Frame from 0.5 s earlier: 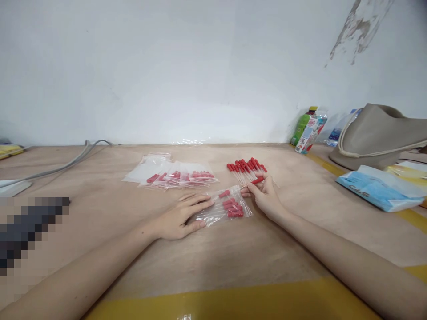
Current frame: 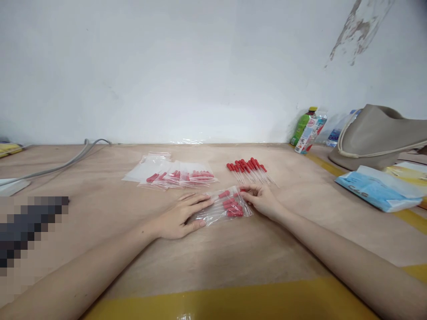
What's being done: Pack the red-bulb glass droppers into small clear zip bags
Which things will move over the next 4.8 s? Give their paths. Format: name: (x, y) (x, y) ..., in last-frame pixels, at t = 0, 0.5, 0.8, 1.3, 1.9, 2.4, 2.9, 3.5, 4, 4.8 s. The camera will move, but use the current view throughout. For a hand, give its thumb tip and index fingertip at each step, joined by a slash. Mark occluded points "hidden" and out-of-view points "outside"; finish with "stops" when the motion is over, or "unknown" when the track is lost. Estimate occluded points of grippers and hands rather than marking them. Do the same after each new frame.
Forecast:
clear zip bag of droppers: (224, 205) (224, 205) (224, 205) (224, 205) (226, 205) (237, 184) (221, 179) (203, 173) stops
small clear zip bag: hidden hidden hidden hidden hidden hidden (138, 172) (139, 161) (230, 212) (226, 207)
red-bulb glass dropper: (239, 191) (237, 192) (236, 192) (248, 183) (276, 220) (281, 205) (266, 195) (252, 187) (271, 180) (236, 201)
left hand: (205, 224)/(215, 201) (205, 223)/(215, 201) (205, 224)/(215, 201) (205, 223)/(217, 207) (206, 222)/(219, 205) (189, 190)/(191, 179) (142, 175)/(144, 170) (128, 166)/(129, 162) (204, 220)/(213, 205) (203, 216)/(209, 199)
right hand: (239, 193)/(237, 190) (237, 194)/(240, 187) (237, 194)/(238, 186) (260, 170)/(265, 165) (239, 198)/(245, 199) (254, 173)/(255, 176) unknown

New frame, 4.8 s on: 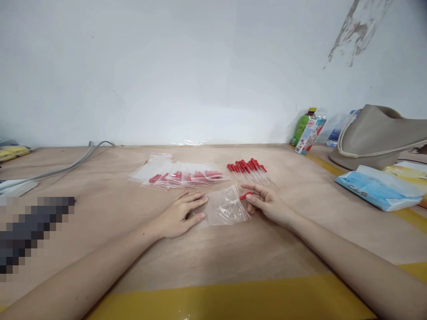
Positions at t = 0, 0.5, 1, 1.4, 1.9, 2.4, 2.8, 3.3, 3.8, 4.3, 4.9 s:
small clear zip bag: (226, 206) (219, 209) (218, 207) (223, 203) (225, 203) (228, 202) stops
red-bulb glass dropper: (236, 201) (230, 206) (225, 211) (225, 207) (226, 208) (230, 211) stops
red-bulb glass dropper: hidden hidden hidden hidden hidden hidden hidden hidden (260, 183) (253, 187) (252, 189)
left hand: (204, 216)/(210, 198) (207, 220)/(218, 208) stops
right hand: (246, 195)/(243, 188) (242, 204)/(240, 203) (235, 213)/(237, 209) (241, 207)/(241, 203) (241, 195)/(245, 204) (242, 196)/(247, 194) (248, 178)/(247, 179) (230, 172)/(236, 168) (254, 179)/(264, 164) (258, 179)/(263, 176) (255, 183)/(261, 180)

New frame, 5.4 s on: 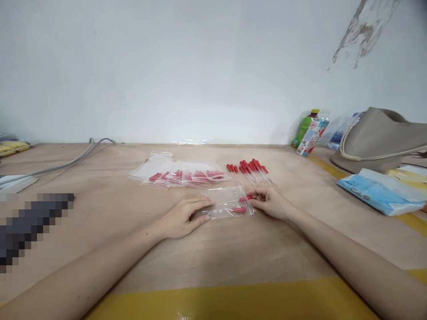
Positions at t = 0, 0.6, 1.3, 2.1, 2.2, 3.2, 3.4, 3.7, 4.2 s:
red-bulb glass dropper: (238, 202) (230, 204) (227, 206) stops
right hand: (246, 203)/(245, 198) (244, 201)/(244, 199) (242, 193)/(248, 201) (246, 189)/(248, 185) (245, 185)/(245, 183) (229, 170)/(233, 171) (227, 169)/(233, 167) (229, 170)/(238, 163) (243, 158)/(242, 157)

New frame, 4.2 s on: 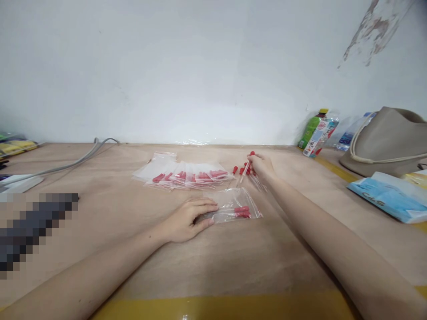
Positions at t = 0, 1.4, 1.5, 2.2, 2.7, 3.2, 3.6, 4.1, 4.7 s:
red-bulb glass dropper: (246, 167) (247, 201) (244, 203) (231, 208) stops
red-bulb glass dropper: hidden hidden hidden hidden hidden hidden (264, 176) (267, 186) (254, 190)
right hand: (248, 159)/(247, 158) (249, 202)/(255, 200) (251, 203)/(255, 199) (251, 197)/(249, 196) (237, 180)/(242, 187) unknown

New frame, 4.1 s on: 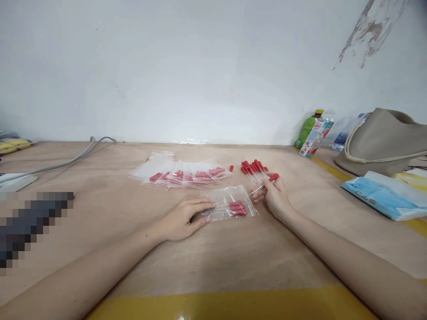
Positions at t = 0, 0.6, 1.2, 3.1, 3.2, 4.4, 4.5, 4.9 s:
red-bulb glass dropper: (264, 185) (251, 189) (232, 201) (226, 202) (226, 202) hidden hidden hidden
red-bulb glass dropper: (232, 172) (232, 172) (232, 172) hidden (262, 163) (236, 195) stops
right hand: (261, 178)/(267, 175) (260, 178)/(254, 186) (242, 196)/(245, 195) unknown

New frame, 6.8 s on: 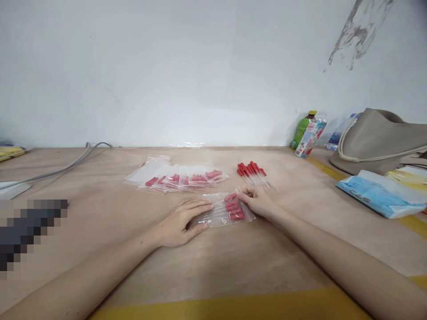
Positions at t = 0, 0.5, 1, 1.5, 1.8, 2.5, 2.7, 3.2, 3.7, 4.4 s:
small clear zip bag: (227, 209) (236, 210) (235, 169) (224, 174) stops
empty clear zip bag: hidden hidden hidden (155, 164) (155, 164) (150, 166) (133, 150) (217, 194) (227, 205) (217, 201)
left hand: (206, 226)/(216, 207) (207, 226)/(216, 206) (207, 227)/(215, 208) (206, 226)/(214, 210) (175, 182)/(178, 177) (143, 174)/(138, 177) (139, 160)/(137, 162) (199, 210)/(196, 214) (205, 215)/(211, 200) (196, 195)/(197, 183)
right hand: (234, 195)/(237, 200) (243, 199)/(243, 202) (247, 168)/(246, 166) (228, 196)/(232, 200) (230, 204)/(230, 207) (229, 204)/(229, 206) (232, 198)/(231, 201) (254, 180)/(251, 179) (250, 178)/(253, 180) (254, 172)/(253, 174)

